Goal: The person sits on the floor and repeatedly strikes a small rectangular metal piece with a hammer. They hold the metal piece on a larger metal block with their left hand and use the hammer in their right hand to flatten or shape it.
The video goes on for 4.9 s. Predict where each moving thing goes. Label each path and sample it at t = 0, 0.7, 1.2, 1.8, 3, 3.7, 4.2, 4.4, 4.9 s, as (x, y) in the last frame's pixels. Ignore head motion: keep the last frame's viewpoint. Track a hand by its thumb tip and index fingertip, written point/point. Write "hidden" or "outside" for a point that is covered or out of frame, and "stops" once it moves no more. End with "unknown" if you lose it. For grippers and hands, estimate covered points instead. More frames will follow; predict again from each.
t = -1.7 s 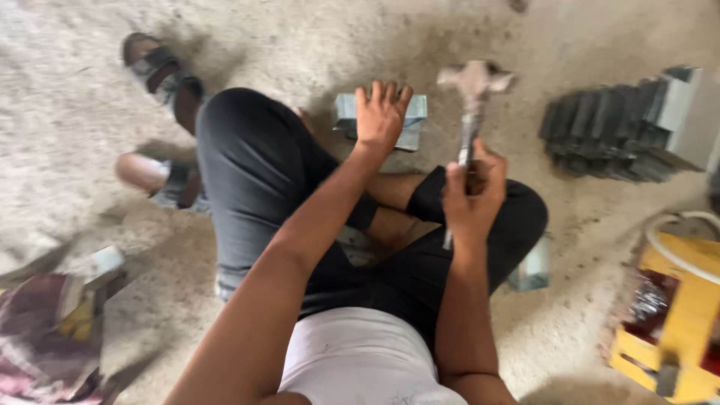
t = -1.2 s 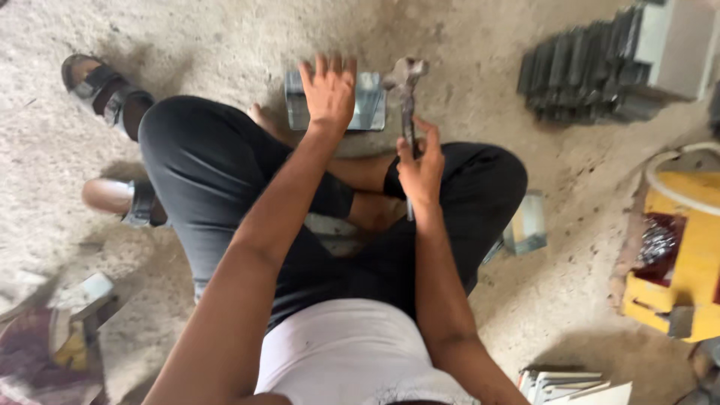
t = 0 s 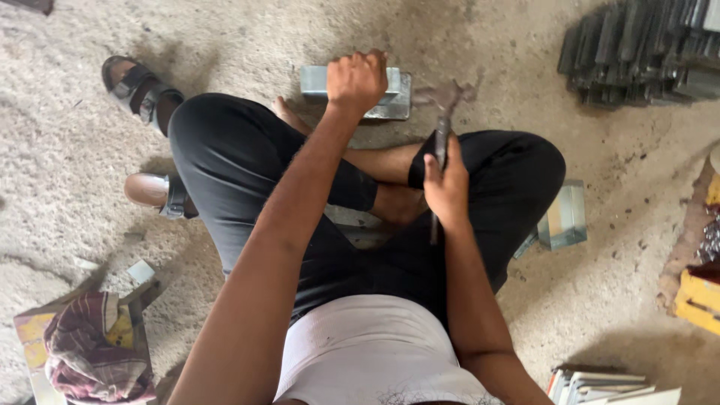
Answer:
ball-peen hammer: (441, 137) (409, 166) (385, 143) (422, 136) (419, 155) (454, 170) stops
folded sheet-metal box: (350, 83) (405, 73) (407, 71) (357, 91) outside hidden hidden hidden hidden
folded sheet-metal box: hidden hidden hidden hidden hidden hidden (522, 181) (555, 159) (393, 76)
left hand: (384, 52)/(372, 62) (362, 72)/(377, 71) (362, 72)/(379, 77) (389, 65)/(374, 80) outside (205, 47)/(203, 44) (235, 59)/(237, 62) (259, 68)/(264, 70) (316, 64)/(343, 72)
right hand: (424, 152)/(447, 123) (423, 183)/(464, 151) (408, 173)/(429, 138) (417, 160)/(439, 134) (403, 161)/(417, 140) (554, 187)/(558, 183) (527, 172)/(528, 184) (555, 148)/(551, 155) (415, 124)/(419, 122)

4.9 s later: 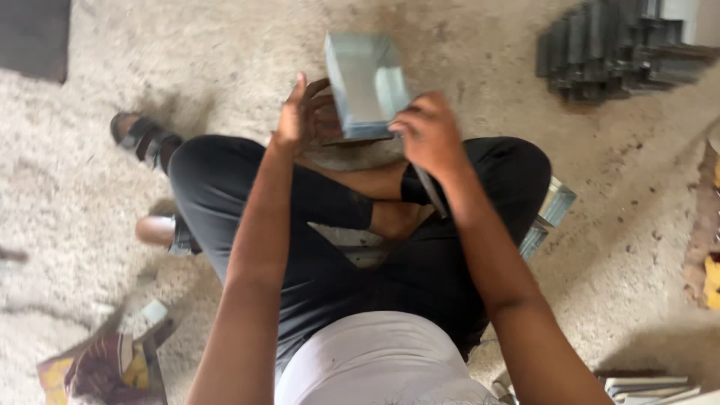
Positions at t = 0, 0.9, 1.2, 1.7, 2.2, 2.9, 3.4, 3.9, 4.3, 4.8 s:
ball-peen hammer: (425, 182) (446, 114) (499, 91) (439, 92) (430, 92) (432, 88) (340, 100) (447, 82) (424, 109) (409, 102)
folded sheet-metal box: (367, 85) (367, 93) (357, 91) (358, 88) (358, 90) (398, 58) (398, 60) (359, 96) (354, 91) (352, 94)
left hand: (300, 83)/(329, 89) (334, 83)/(338, 51) (372, 86)/(382, 60) (377, 79)/(375, 64) (377, 76)/(374, 73) (374, 89)/(362, 66) (377, 88)/(361, 65) (371, 79)/(368, 63) (369, 82)/(367, 69) (366, 83)/(365, 68)
right hand: (394, 129)/(396, 126) (444, 120)/(448, 101) (478, 115)/(519, 80) (436, 114)/(451, 87) (434, 116)/(454, 83) (411, 136)/(449, 90) (374, 127)/(374, 87) (439, 113)/(469, 76) (427, 127)/(436, 99) (419, 125)/(427, 100)

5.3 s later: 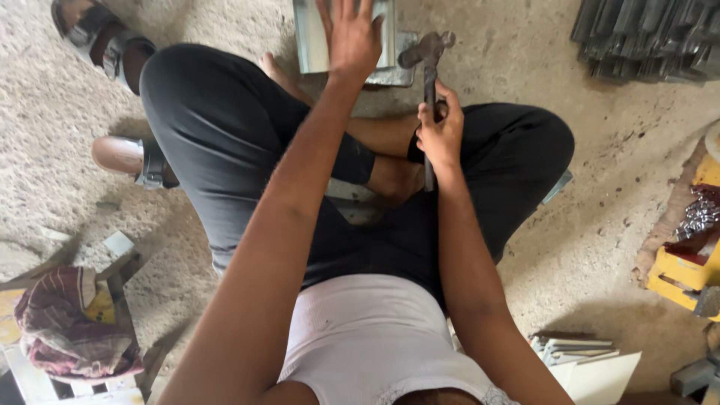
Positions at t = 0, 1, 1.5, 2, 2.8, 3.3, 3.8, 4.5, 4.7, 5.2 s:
ball-peen hammer: (430, 90) (436, 76) (513, 132) (444, 113) (479, 117) (438, 80) (546, 84) (539, 105) (429, 75) (409, 76)
folded sheet-metal box: (349, 41) (349, 38) (415, 42) (417, 33) (379, 77) (381, 78) (397, 60) (422, 29) (424, 31) (431, 38)
right hand: (419, 107)/(430, 85) (437, 95)/(444, 73) (478, 171)/(526, 144) (437, 157)/(451, 128) (469, 146)/(486, 116) (437, 91)/(454, 71) (514, 104)/(538, 88) (484, 140)/(521, 119) (430, 104)/(444, 81) (404, 99)/(414, 68)

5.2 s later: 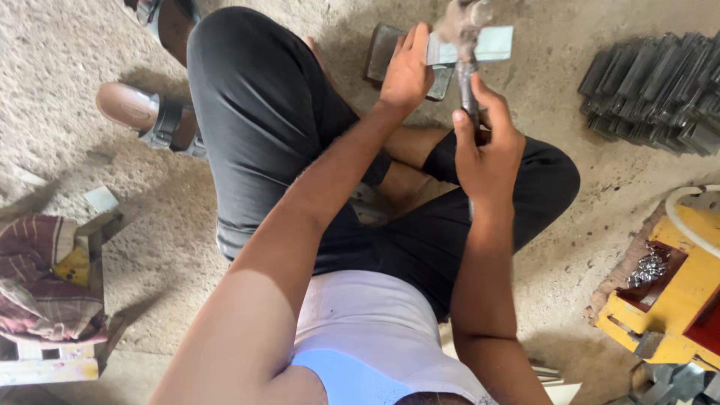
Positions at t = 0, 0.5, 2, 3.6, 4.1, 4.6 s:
ball-peen hammer: (467, 79) (469, 74) (475, 109) (515, 128) (477, 138) (531, 148)
right hand: (456, 100)/(474, 72) (462, 101)/(482, 69) (465, 119)/(485, 105) (495, 138)/(520, 123) (459, 155)/(482, 134) (509, 197)/(542, 170)

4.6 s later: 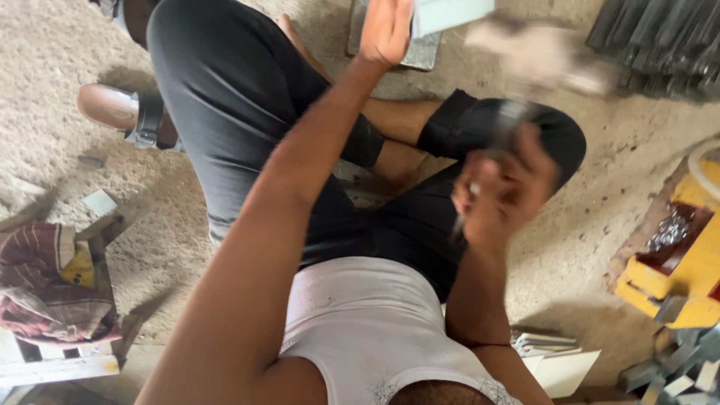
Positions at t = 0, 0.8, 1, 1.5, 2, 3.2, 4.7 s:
ball-peen hammer: (512, 113) (478, 123) (508, 83) (476, 67) (441, 93) (383, 102) (402, 118)
folded sheet-metal box: (452, 13) (372, 10) (352, 16) (374, 41) (363, 13) hidden hidden
folded sheet-metal box: hidden hidden hidden hidden (536, 236) (536, 236) (379, 56)
left hand: (397, 5)/outside (408, 16)/(413, 0) (404, 16)/(392, 8) (343, 29)/(349, 3) (334, 1)/outside outside (344, 5)/outside
right hand: (492, 170)/(529, 137) (472, 158)/(488, 135) (478, 110)/(503, 89) (455, 106)/(481, 88) (420, 105)/(439, 94) (428, 216)/(441, 210) (384, 94)/(377, 93)

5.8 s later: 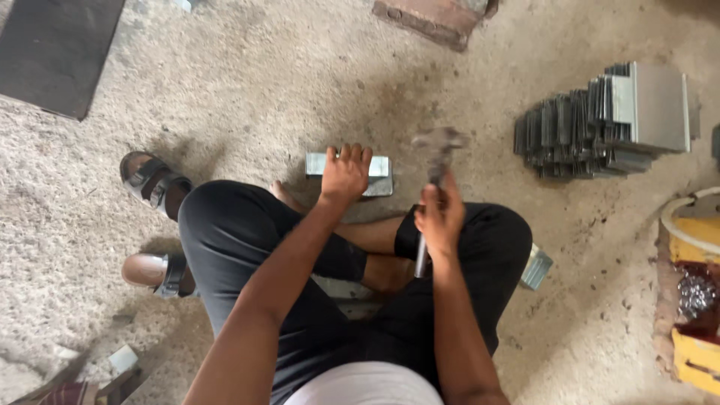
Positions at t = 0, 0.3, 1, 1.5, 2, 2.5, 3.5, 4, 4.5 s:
ball-peen hammer: (434, 180) (515, 174) (431, 158) (419, 196) (369, 170) (407, 151) (417, 168) (416, 180) (424, 169)
folded sheet-metal box: (348, 166) (350, 161) (346, 158) (386, 140) (393, 145) (376, 137) (359, 168) (355, 164) (376, 112)
left hand: (364, 164)/(366, 152) (367, 153)/(367, 146) (362, 153)/(363, 148) (362, 159)/(360, 141) (372, 163)/(367, 145) (355, 159)/(351, 140) (339, 155)/(334, 125) (338, 149)/(337, 120) (368, 144)/(366, 137)
right hand: (430, 191)/(444, 167) (491, 196)/(487, 177) (421, 179)/(427, 168) (409, 216)/(429, 189) (389, 186)/(397, 155) (418, 176)/(426, 150) (414, 189)/(425, 168) (409, 197)/(419, 183) (419, 194)/(437, 174)

